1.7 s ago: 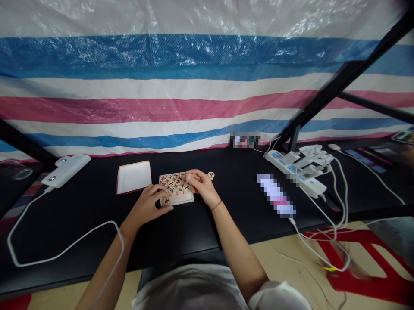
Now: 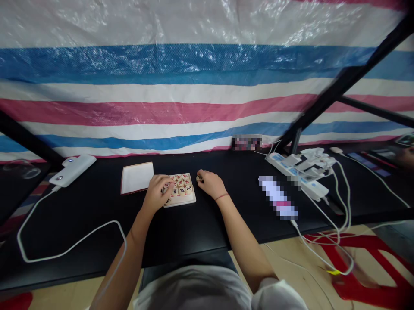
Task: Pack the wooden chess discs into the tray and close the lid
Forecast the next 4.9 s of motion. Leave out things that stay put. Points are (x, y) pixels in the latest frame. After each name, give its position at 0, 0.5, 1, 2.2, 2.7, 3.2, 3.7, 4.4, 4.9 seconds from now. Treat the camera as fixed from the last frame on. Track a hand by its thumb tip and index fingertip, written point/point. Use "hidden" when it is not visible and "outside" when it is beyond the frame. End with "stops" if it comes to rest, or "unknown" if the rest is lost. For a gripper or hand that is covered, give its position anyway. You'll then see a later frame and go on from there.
wooden chess disc: (199, 178) (180, 181) (191, 178) (180, 198) hidden hidden hidden hidden hidden
wooden chess disc: (207, 179) (207, 179) (207, 179) (207, 179) (206, 179) (206, 179) (206, 180) (190, 185) (191, 187)
left hand: (172, 183)/(174, 184) (174, 186)/(177, 180) (177, 198)/(176, 199) (176, 201)/(175, 199) (179, 201)/(176, 202) (181, 202)/(182, 201) (181, 202)/(180, 202) (183, 196)/(184, 196) (185, 201)/(183, 201)
right hand: (201, 180)/(198, 176) (174, 185)/(176, 180) (189, 177)/(190, 174) (181, 197)/(182, 202) (207, 176)/(206, 178) (206, 183)/(202, 176) (206, 181)/(201, 176) (188, 189)/(190, 184) (187, 191)/(190, 184)

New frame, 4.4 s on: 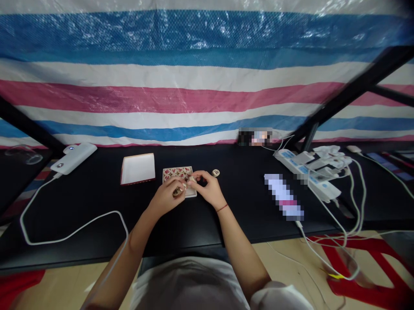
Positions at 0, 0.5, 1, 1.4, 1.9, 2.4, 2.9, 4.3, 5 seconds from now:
wooden chess disc: (191, 179) (192, 181) (181, 190) (183, 190) (185, 192) (183, 192) hidden hidden hidden
wooden chess disc: (215, 172) (215, 172) (215, 172) (215, 172) (215, 172) (215, 172) (215, 173) (196, 185) (191, 188)
left hand: (184, 190)/(185, 189) (185, 195)/(184, 194) (183, 197)/(179, 189) (182, 196)/(182, 190) (183, 195)/(183, 192) (183, 195)/(182, 193) (186, 197)/(188, 190) (190, 196)/(190, 192) (186, 193)/(187, 189)
right hand: (189, 183)/(191, 178) (188, 185)/(192, 178) (181, 195)/(187, 196) (185, 194)/(185, 191) (189, 193)/(186, 192) (188, 195)/(185, 196) (212, 176)/(214, 166) (193, 192)/(194, 183) (192, 194)/(191, 189)

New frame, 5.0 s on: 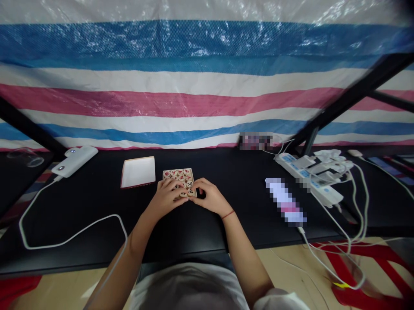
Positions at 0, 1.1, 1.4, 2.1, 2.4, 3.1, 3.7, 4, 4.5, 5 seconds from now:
printed cardboard box lid: (138, 171) (181, 168) (175, 174) (178, 181) (177, 184) (180, 172) stops
left hand: (186, 197)/(187, 193) (156, 179)/(158, 172) (155, 179)/(158, 174) (163, 188)/(160, 184) (164, 194)/(162, 188) (166, 175)/(166, 170) (165, 173)/(166, 170) (159, 169)/(159, 175) (158, 173)/(154, 177) (163, 174)/(158, 180)
right hand: (192, 198)/(192, 193) (192, 186)/(199, 169) (190, 182)/(190, 173) (194, 183)/(190, 180) (194, 188)/(190, 186) (190, 174)/(193, 171) (190, 173)/(193, 169) (201, 165)/(202, 171) (200, 168)/(200, 176) (201, 172)/(202, 179)

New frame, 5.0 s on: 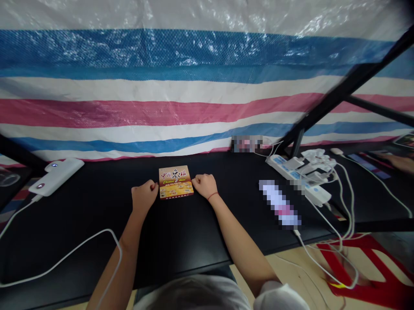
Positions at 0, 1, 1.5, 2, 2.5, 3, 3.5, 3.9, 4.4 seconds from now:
printed cardboard box lid: (175, 182) (175, 182) (175, 182) (175, 182) (175, 182) (175, 182) (176, 182) (172, 175) (145, 177)
left hand: (156, 185)/(151, 192) (155, 186)/(152, 193) (155, 186)/(152, 193) (154, 185)/(150, 192) (153, 186)/(151, 191) (154, 186)/(152, 190) (161, 181)/(160, 173) (179, 190)/(170, 171) (146, 180)/(125, 169)
right hand: (196, 180)/(198, 187) (195, 179)/(197, 184) (195, 179)/(197, 185) (195, 179)/(197, 186) (195, 179)/(197, 186) (194, 178)/(197, 185) (189, 176)/(189, 178) (185, 178)/(180, 171) (193, 177)/(189, 173)

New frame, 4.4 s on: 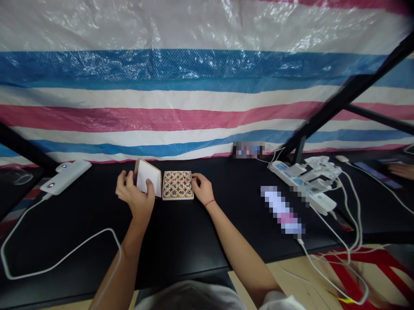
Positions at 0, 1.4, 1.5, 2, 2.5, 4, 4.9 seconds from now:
printed cardboard box lid: (148, 178) (129, 196) stops
square tray of chess discs: (178, 185) (176, 189) (175, 189) (173, 190) (167, 192) stops
wooden chess disc: (189, 193) (187, 197) (187, 197) (185, 198) (179, 200) hidden (177, 200)
wooden chess disc with red character: hidden hidden hidden hidden hidden (175, 183) (195, 173)
left hand: (149, 181)/(130, 170) (160, 187)/(159, 186) (159, 187)/(159, 187) (156, 187)/(157, 185) (150, 187)/(149, 185) (164, 180)/(163, 179) (157, 183)/(155, 181)
right hand: (194, 180)/(190, 176) (189, 183)/(186, 180) (189, 183)/(186, 179) (188, 184)/(185, 180) (182, 184)/(179, 181) (177, 186)/(175, 176) (190, 177)/(188, 176)

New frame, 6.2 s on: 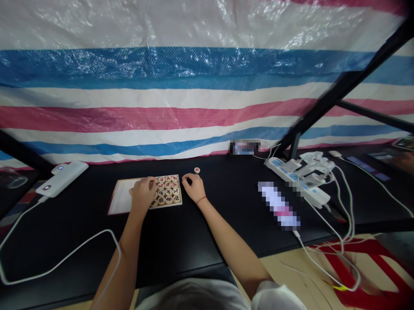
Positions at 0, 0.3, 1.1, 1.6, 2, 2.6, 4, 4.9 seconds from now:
wooden chess disc with red character: (155, 181) (164, 177) (199, 168) (197, 168) stops
left hand: (154, 182)/(156, 181) (161, 175)/(163, 174) (154, 176)/(156, 174) (154, 177)/(157, 175) (153, 177)/(156, 175) (154, 177)/(156, 175) (149, 180)/(151, 179) (162, 178)/(161, 179)
right hand: (184, 179)/(182, 181) (175, 183)/(174, 175) (200, 170)/(199, 168) (197, 171)/(196, 169) (197, 171)/(196, 169) (196, 171)/(196, 168) (195, 171)/(195, 168) (178, 180)/(176, 176)

